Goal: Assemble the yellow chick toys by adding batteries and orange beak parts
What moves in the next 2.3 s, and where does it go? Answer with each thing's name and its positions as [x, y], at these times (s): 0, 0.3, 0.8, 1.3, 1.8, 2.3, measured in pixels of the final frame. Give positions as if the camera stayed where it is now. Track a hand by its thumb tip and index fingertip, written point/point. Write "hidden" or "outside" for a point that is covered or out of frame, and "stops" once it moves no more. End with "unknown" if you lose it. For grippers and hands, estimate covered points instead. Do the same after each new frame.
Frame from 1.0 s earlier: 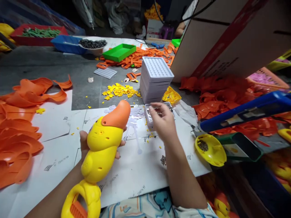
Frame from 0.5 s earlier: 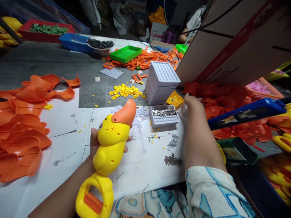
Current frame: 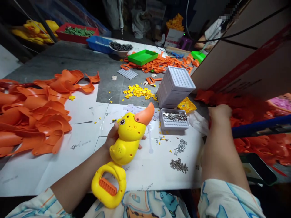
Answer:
yellow chick toy with loop handle: [123, 151] [127, 155] [130, 155] [132, 164] [121, 144] [113, 124]
orange plastic beak part: hidden [183, 104] [159, 118] [158, 123] [140, 108] [103, 91]
left hand: [116, 123]/[139, 123] [125, 127]/[144, 129] [138, 133]/[149, 129] [147, 155]/[142, 123] [126, 124]/[138, 121] [98, 107]/[114, 105]
right hand: [211, 104]/[213, 105] [185, 116]/[207, 99] [156, 128]/[157, 124] [157, 127]/[158, 120] [153, 134]/[156, 125] [123, 155]/[120, 151]

